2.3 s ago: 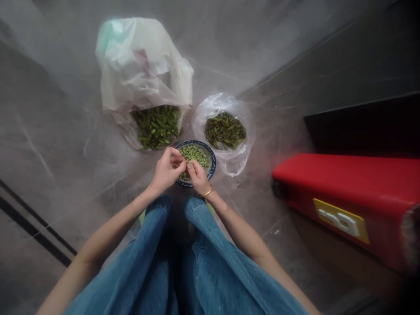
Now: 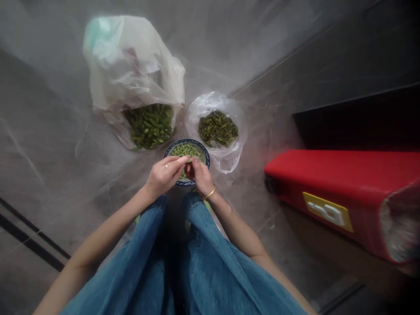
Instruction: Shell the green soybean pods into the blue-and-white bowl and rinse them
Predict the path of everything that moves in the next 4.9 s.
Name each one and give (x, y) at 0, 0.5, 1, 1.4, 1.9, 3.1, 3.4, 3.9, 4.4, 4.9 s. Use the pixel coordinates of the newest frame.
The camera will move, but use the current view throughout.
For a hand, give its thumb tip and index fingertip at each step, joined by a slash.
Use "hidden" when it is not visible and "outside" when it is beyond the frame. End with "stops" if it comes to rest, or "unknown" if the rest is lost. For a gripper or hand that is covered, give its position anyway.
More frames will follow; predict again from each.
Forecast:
green soybean pod: (190, 160) (188, 164) (183, 166) (187, 162) (186, 163) (183, 158) (169, 137) (146, 118) hidden hidden
left hand: (183, 166)/(190, 160) (183, 168)/(186, 167) (181, 168)/(179, 160) (181, 165)/(181, 160) (181, 163)/(182, 159) (177, 159)/(178, 162) (165, 141)/(157, 138) (143, 120)/(141, 122) (156, 125)/(156, 122) (165, 143)/(171, 140)
right hand: (194, 157)/(188, 172) (188, 164)/(192, 177) (182, 167)/(187, 177) (185, 165)/(184, 169) (183, 166)/(185, 169) (181, 164)/(179, 158) (184, 165)/(183, 164) (202, 153)/(197, 150) (207, 133)/(206, 128) (207, 133)/(209, 130)

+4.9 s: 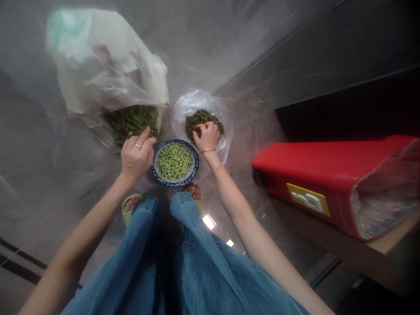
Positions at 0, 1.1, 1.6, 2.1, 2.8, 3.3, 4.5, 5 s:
left hand: (151, 145)/(156, 142) (165, 165)/(165, 161) (166, 168)/(167, 163) (165, 167)/(161, 160) (167, 169)/(169, 165) (167, 168)/(166, 167) (153, 144)/(159, 143) (155, 150)/(161, 150)
right hand: (195, 132)/(197, 129) (172, 160)/(168, 166) (171, 163)/(167, 161) (170, 165)/(168, 163) (170, 165)/(169, 164) (168, 165)/(168, 165) (206, 122)/(205, 125) (199, 131)/(201, 130)

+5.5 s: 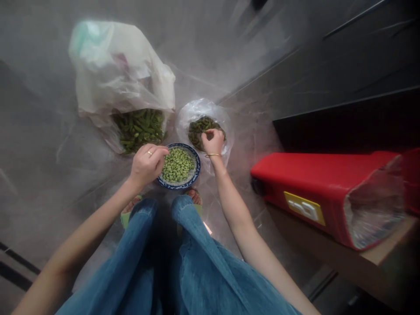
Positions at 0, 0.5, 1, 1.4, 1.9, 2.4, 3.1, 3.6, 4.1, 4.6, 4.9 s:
green soybean pod: (205, 134) (183, 157) (177, 156) (171, 163) (173, 162) (174, 160) (173, 159) (162, 142) hidden hidden hidden
green soybean pod: hidden hidden hidden hidden hidden hidden hidden hidden (178, 157) (174, 159) (170, 161)
left hand: (162, 155)/(168, 155) (178, 160)/(183, 152) (172, 162)/(178, 154) (169, 168)/(168, 155) (169, 163)/(167, 152) (171, 165)/(170, 151) (168, 165)/(174, 158) (154, 146)/(160, 143) (165, 151)/(165, 130) (170, 165)/(176, 154) (167, 162)/(166, 145)
right hand: (204, 134)/(205, 133) (185, 155)/(184, 160) (175, 155)/(177, 168) (171, 161)/(178, 172) (176, 160)/(177, 171) (176, 158)/(177, 167) (175, 157)/(170, 170) (167, 163)/(174, 176) (182, 148)/(180, 165) (177, 157)/(171, 168) (172, 163)/(169, 171)

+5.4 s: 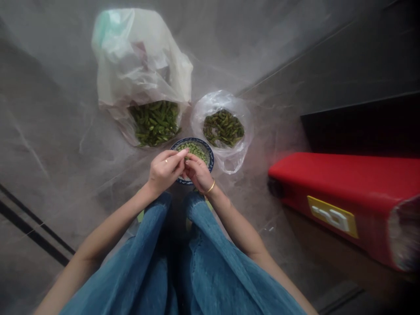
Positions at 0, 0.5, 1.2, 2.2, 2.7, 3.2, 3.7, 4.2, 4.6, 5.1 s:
green soybean pod: (186, 156) (173, 130) hidden hidden hidden hidden hidden hidden hidden hidden
left hand: (181, 159)/(189, 151) (166, 134)/(176, 126) (178, 152)/(186, 147) (189, 158)/(193, 151) (187, 162)/(193, 152) (186, 162)/(191, 155) (187, 162)/(192, 154) (184, 160)/(189, 152) (187, 159)/(188, 151) (160, 123)/(162, 118)
right hand: (184, 162)/(181, 159) (186, 163)/(182, 158) (210, 129)/(213, 125) (199, 154)/(189, 159) (196, 154)/(191, 166) (192, 163)/(191, 170) (193, 162)/(191, 169) (193, 161)/(189, 168) (194, 156)/(188, 164) (235, 119)/(232, 117)

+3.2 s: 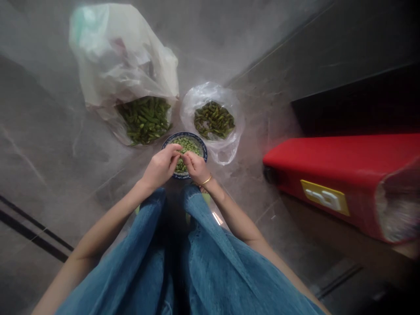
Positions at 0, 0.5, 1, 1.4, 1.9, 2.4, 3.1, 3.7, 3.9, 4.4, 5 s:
green soybean pod: hidden hidden hidden hidden hidden hidden hidden (204, 141) (187, 150) (183, 153) (181, 157)
left hand: (178, 156)/(181, 149) (177, 156)/(181, 148) (175, 154)/(178, 146) (177, 153)/(177, 145) (149, 120)/(150, 115) (170, 141)/(172, 137) (175, 147)/(176, 146) (181, 150)/(183, 139) (181, 152)/(180, 135) (180, 159)/(183, 143) (176, 155)/(173, 143)
right hand: (183, 157)/(184, 164) (183, 155)/(183, 163) (183, 154)/(181, 162) (184, 149)/(180, 159) (225, 111)/(222, 109) (230, 126)/(232, 123) (225, 128)/(223, 123) (207, 141)/(210, 140) (188, 152)/(192, 149) (185, 151)/(184, 162) (183, 157)/(183, 165)

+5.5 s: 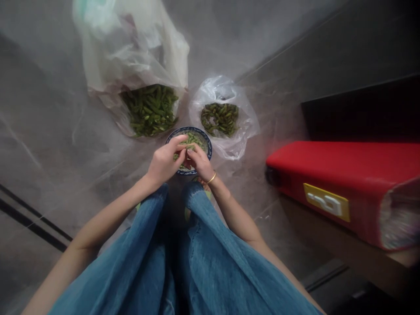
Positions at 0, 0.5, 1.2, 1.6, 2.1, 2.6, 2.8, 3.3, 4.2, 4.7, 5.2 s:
green soybean pod: hidden hidden hidden hidden hidden hidden hidden (231, 122) (193, 149) (188, 152) (185, 153)
left hand: (183, 150)/(186, 138) (186, 152)/(192, 143) (182, 150)/(186, 141) (149, 117)/(150, 107) (170, 139)/(176, 133) (177, 143)/(183, 138) (176, 144)/(184, 139) (181, 146)/(186, 140) (186, 155)/(193, 149) (183, 156)/(184, 145) (183, 154)/(180, 145)
right hand: (187, 148)/(183, 152) (187, 149)/(186, 150) (194, 145)/(192, 142) (229, 128)/(225, 122) (229, 127)/(227, 121) (227, 118)/(227, 119) (228, 118)/(229, 120) (231, 118)/(232, 118) (193, 146)/(192, 159) (189, 149)/(191, 160) (184, 155)/(186, 157)

